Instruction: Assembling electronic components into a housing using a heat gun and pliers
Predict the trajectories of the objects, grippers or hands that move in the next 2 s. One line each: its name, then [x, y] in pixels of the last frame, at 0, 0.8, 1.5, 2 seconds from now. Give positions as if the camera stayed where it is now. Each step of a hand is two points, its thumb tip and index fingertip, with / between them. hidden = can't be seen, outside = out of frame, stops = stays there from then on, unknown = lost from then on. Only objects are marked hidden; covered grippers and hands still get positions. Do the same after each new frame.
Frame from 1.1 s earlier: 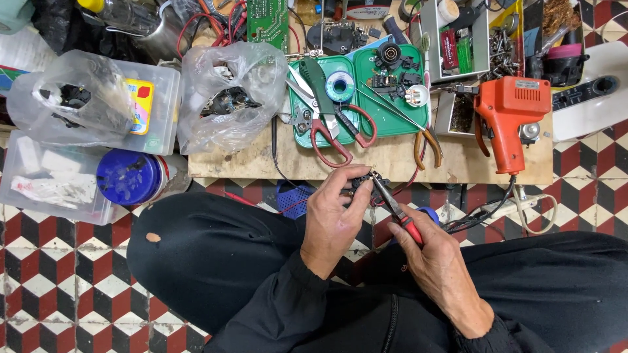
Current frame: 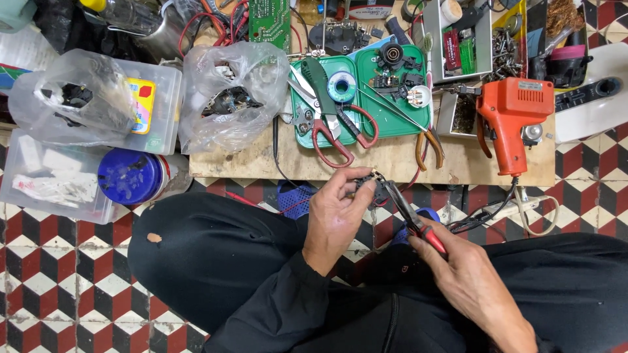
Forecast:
red-handled needle-nose pliers: [414, 222] [391, 185] [391, 161] [391, 161]
right hand: [418, 247]/[413, 225] [391, 197]/[394, 178] [414, 175]/[410, 169] [503, 129]/[493, 144]

